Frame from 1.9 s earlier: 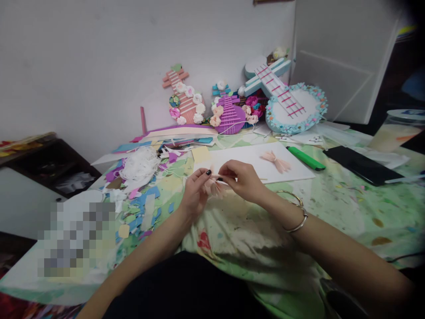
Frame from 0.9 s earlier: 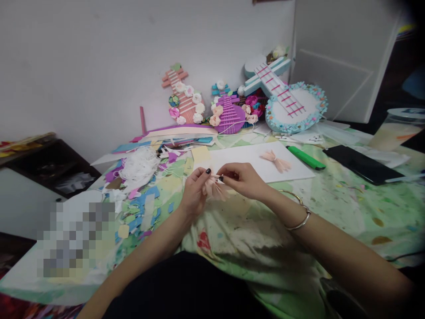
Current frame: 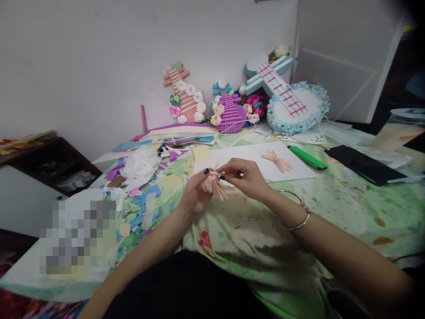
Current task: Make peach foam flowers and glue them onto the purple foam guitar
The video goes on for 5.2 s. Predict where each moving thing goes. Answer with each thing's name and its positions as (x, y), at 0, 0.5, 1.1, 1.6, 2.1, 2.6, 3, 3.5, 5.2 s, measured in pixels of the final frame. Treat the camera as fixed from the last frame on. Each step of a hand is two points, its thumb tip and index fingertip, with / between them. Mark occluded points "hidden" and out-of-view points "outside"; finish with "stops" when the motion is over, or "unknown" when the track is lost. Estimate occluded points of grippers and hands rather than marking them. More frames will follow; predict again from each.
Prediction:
peach foam flower: (215, 183) (217, 184) (217, 184) (219, 184) (219, 183) (220, 185) (218, 184) (225, 170) (222, 163)
thin wooden stick: (225, 175) (224, 174) (225, 175) (227, 174) (226, 173) (226, 174) (227, 175) (236, 167) (236, 163)
left hand: (208, 171)/(212, 171) (210, 180)/(212, 172) (212, 178)/(211, 175) (213, 177)/(213, 175) (210, 176)/(208, 176) (212, 181)/(213, 175) (202, 183)/(209, 174) (241, 227)/(245, 223) (308, 294)/(312, 292)
right hand: (224, 176)/(217, 174) (223, 176)/(217, 174) (225, 177)/(217, 175) (226, 176)/(220, 174) (226, 176)/(219, 172) (226, 176)/(219, 174) (225, 177)/(218, 175) (234, 168)/(227, 164) (234, 164)/(228, 162)

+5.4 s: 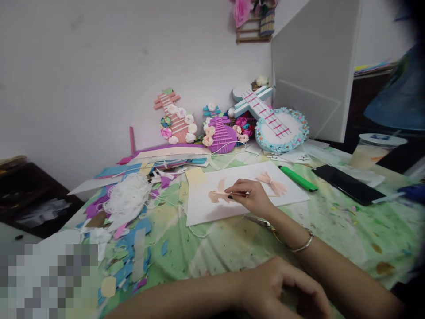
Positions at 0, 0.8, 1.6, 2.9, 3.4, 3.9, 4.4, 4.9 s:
peach foam flower: (220, 194) (223, 211) (229, 218) (229, 216) (225, 219) (224, 219) (221, 225) (220, 224)
thin wooden stick: (234, 193) (233, 201) (237, 193) (233, 198) (230, 204) (231, 192) (229, 192) (224, 200)
left hand: outside (221, 198)/(222, 199) (224, 202)/(221, 198) (227, 203)/(222, 203) (222, 207)/(217, 203) (218, 204)/(214, 202) (221, 207)/(218, 204) (220, 208)/(219, 203)
right hand: (232, 195)/(225, 193) (230, 205)/(222, 203) (234, 199)/(230, 197) (229, 206)/(232, 205) (224, 209)/(228, 210) (223, 204)/(227, 203) (223, 204)/(223, 204) (228, 201)/(219, 201)

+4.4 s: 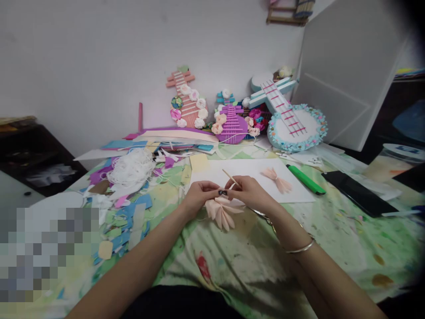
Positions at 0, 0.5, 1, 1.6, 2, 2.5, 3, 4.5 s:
thin wooden stick: (234, 181) (228, 188) (227, 190) stops
right hand: (226, 191)/(226, 192) (232, 189)/(223, 188) (231, 191)/(219, 187) (228, 190)/(221, 186) (228, 191)/(228, 195) stops

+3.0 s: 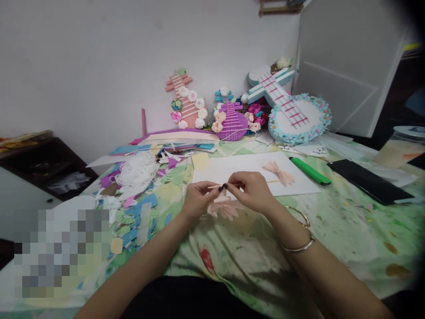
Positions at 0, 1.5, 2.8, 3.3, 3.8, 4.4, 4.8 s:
peach foam flower: (222, 207) (223, 205) (222, 199) (221, 194) (220, 195) (221, 193) (220, 192)
left hand: (223, 189)/(223, 188) (223, 189)/(222, 187) (219, 188)/(223, 184) (217, 191)/(219, 189) stops

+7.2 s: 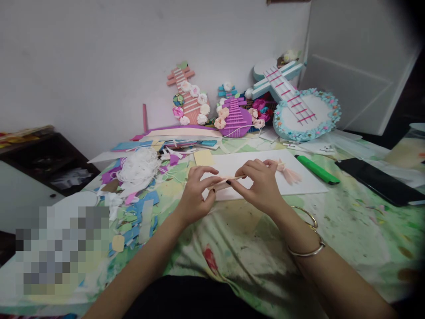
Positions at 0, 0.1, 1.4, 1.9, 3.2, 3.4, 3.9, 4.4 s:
left hand: (211, 189)/(224, 182) (212, 187)/(225, 181) (220, 195)/(226, 198) (220, 192)/(224, 184) (218, 186)/(222, 183) (217, 186)/(221, 185) (216, 187)/(221, 189) (216, 187)/(217, 188)

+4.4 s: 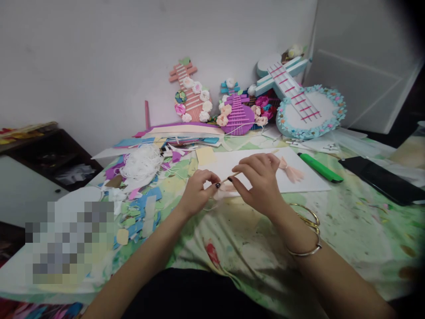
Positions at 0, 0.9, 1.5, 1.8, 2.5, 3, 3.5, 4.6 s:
peach foam flower: (226, 187) (227, 182) (227, 183) (227, 183) (225, 181) (224, 181) (227, 183) (232, 197)
thin wooden stick: (228, 178) (227, 147) (226, 147) (226, 146) (223, 149) (221, 153) (226, 151) (248, 165)
left hand: (219, 184)/(220, 185) (220, 176)/(219, 176) (224, 178)/(221, 178) (224, 178)/(221, 178) (221, 179)/(220, 178) (219, 181)/(219, 178) (221, 183)/(220, 180) (230, 194)/(227, 191)
right hand: (236, 176)/(236, 175) (228, 182)/(230, 183) (231, 182)/(232, 183) (230, 183)/(232, 183) (242, 165)/(242, 175) (242, 168)/(243, 177) (240, 168)/(242, 178) (237, 176)/(237, 175)

